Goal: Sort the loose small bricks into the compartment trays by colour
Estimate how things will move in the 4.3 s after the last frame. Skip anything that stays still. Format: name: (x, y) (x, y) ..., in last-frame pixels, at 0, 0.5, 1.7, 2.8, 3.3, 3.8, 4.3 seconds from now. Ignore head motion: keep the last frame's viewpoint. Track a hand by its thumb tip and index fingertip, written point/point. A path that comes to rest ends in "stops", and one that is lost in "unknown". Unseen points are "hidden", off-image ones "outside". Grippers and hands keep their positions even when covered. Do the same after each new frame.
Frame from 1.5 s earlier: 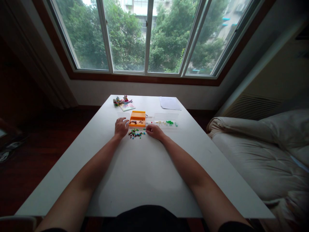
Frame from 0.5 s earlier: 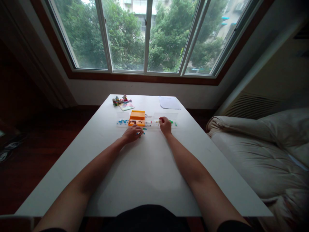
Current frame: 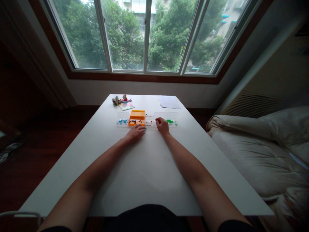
left hand: (144, 133)/(147, 131) (145, 133)/(148, 132) (123, 120)/(126, 118) (141, 133)/(143, 132) (141, 132)/(143, 132) (142, 132)/(142, 133) (139, 126)/(140, 127)

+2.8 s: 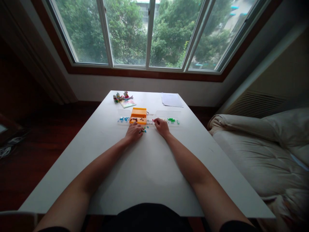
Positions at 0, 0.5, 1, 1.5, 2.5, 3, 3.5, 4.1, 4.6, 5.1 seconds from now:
left hand: (142, 132)/(145, 131) (142, 131)/(144, 131) (143, 131)/(144, 132) (140, 125)/(141, 126) (136, 123)/(138, 123) (138, 126)/(139, 127) stops
right hand: (156, 123)/(154, 122) (156, 123)/(154, 122) (156, 123)/(154, 123) (157, 123)/(154, 122) (143, 132)/(141, 132) (142, 132)/(142, 132) (145, 130)/(144, 131) (141, 134)/(139, 133) (144, 132)/(142, 131) (144, 132)/(142, 131)

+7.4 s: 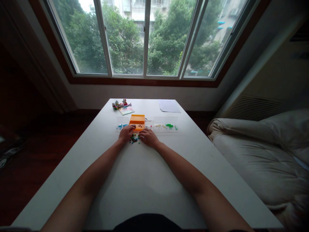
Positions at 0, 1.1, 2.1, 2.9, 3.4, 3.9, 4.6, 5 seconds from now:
small green brick: hidden hidden hidden hidden hidden (147, 134) (169, 122) hidden
left hand: (132, 130)/(135, 129) (133, 131)/(136, 131) (134, 132)/(136, 132) (135, 132)/(137, 132) (146, 140)/(147, 140) (146, 142)/(147, 142) (136, 131)/(137, 133) (135, 131)/(135, 132)
right hand: (140, 137)/(138, 137) (143, 132)/(140, 129) (148, 134)/(145, 134) (149, 130)/(148, 132) (148, 135)/(147, 135) (148, 136)/(146, 136) (170, 121)/(170, 121) (166, 123)/(164, 122)

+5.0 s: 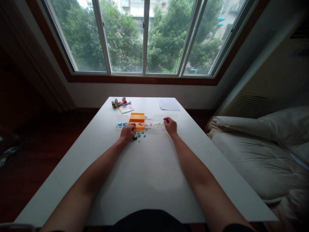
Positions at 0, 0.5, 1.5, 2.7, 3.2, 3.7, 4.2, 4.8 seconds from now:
right hand: (165, 121)/(164, 120) (143, 137)/(140, 133) (150, 140)/(149, 140) (144, 135)/(143, 137) (149, 129)/(147, 130) (160, 122)/(159, 119) (143, 134)/(141, 134) (145, 134)/(143, 135)

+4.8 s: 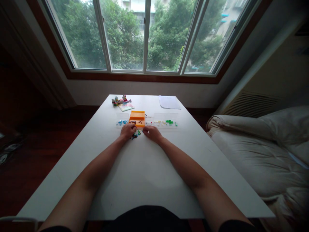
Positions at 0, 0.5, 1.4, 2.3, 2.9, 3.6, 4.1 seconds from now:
small green brick: (143, 132) (168, 120) hidden hidden hidden hidden hidden
left hand: (135, 128)/(136, 129) (135, 128)/(136, 129) (136, 128)/(137, 129) (140, 133)/(141, 132) (141, 132)/(141, 132) (130, 123)/(132, 123) (132, 125)/(132, 125)
right hand: (145, 132)/(144, 133) (171, 118)/(170, 118) (143, 132)/(141, 131) (147, 128)/(146, 129) stops

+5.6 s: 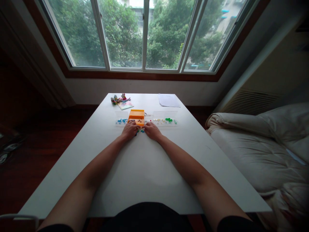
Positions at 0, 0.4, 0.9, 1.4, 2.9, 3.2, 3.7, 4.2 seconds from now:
left hand: (138, 129)/(141, 128) (138, 129)/(142, 128) (137, 128)/(139, 128) (137, 128)/(139, 127) (131, 124)/(132, 125) (135, 127)/(135, 127) (137, 128)/(138, 129) (137, 128)/(138, 129)
right hand: (145, 130)/(142, 128) (144, 129)/(143, 128) (145, 130)/(141, 128) (146, 129)/(142, 128) (146, 128)/(145, 130) (146, 128)/(145, 129) (146, 128)/(146, 129) (151, 121)/(149, 122)

